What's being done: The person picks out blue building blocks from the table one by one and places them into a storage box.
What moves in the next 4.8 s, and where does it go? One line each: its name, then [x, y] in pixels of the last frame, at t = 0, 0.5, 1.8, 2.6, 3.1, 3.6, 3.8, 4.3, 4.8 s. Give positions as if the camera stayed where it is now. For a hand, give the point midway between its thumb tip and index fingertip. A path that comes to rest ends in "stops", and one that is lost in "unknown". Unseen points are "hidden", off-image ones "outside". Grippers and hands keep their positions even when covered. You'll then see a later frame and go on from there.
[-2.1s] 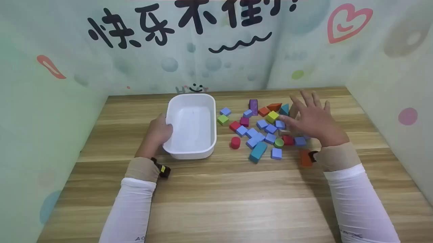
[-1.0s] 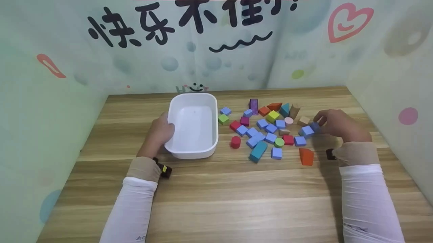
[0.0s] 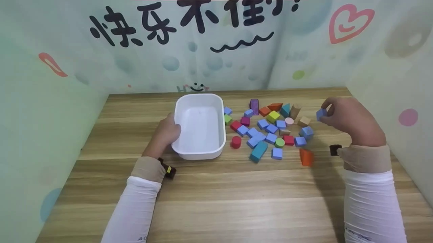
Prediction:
thin blue block: [321, 115] [280, 121] [195, 139] [197, 142] stops
right hand: [320, 113] [279, 118] [192, 135] [194, 138] [194, 138] [193, 139] [194, 138] [195, 135] [212, 112]

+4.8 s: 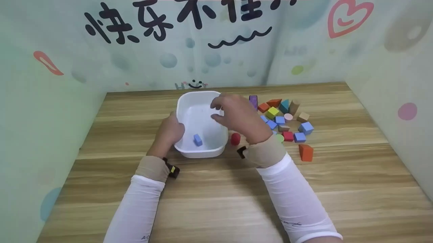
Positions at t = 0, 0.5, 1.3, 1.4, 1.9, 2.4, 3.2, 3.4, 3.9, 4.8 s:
blue cube block: [306, 128] [306, 128] [306, 128] [306, 128] [307, 130] [309, 131] [305, 122] [302, 120] [294, 110] [269, 111]
right hand: [211, 109] [267, 94] [303, 114] [302, 118] [304, 125] [305, 125] [305, 115] [301, 111] [291, 105] [263, 109]

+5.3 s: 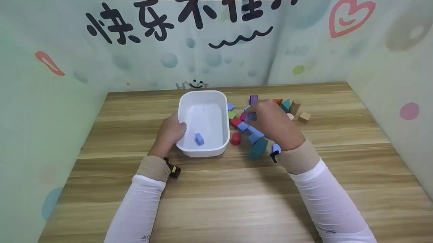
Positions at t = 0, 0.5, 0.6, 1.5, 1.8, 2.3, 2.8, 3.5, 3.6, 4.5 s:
blue cube block: [251, 116] [230, 122] [225, 122] [206, 135] [204, 139] [203, 139] [204, 140] [208, 140] stops
right hand: [244, 114] [223, 119] [218, 119] [201, 130] [201, 134] [200, 135] [201, 135] [201, 132] [203, 130] [245, 100]

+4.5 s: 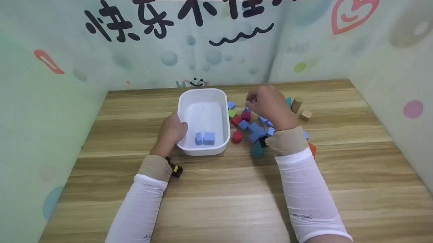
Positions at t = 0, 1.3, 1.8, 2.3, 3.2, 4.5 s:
blue square block: [231, 105] [230, 104] [231, 105] [236, 101] [235, 95] [210, 116]
right hand: [246, 98] [229, 100] [233, 101] [237, 99] [231, 92] [207, 114]

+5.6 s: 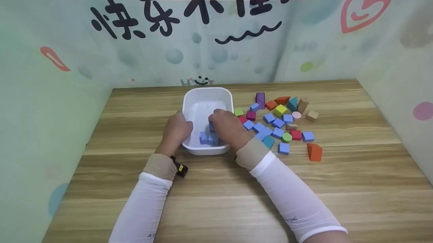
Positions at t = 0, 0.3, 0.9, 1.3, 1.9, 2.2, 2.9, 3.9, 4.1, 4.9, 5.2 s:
right hand: [209, 121] [209, 122] [210, 121] [209, 121] [209, 115] [216, 104] [247, 90] [251, 100] [249, 102] [251, 109] [252, 108]

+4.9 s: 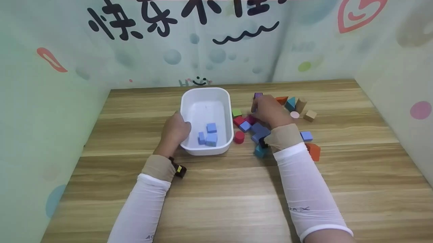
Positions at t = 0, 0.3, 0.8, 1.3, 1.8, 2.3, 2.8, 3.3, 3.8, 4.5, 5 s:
small blue block: [255, 109] [255, 109] [256, 108] [252, 106] [243, 101] [229, 104] [219, 115] [208, 125] [205, 129] [207, 135] [207, 135]
right hand: [249, 109] [250, 108] [253, 106] [248, 102] [238, 100] [222, 103] [214, 113] [203, 120] [200, 123] [201, 127] [202, 127]

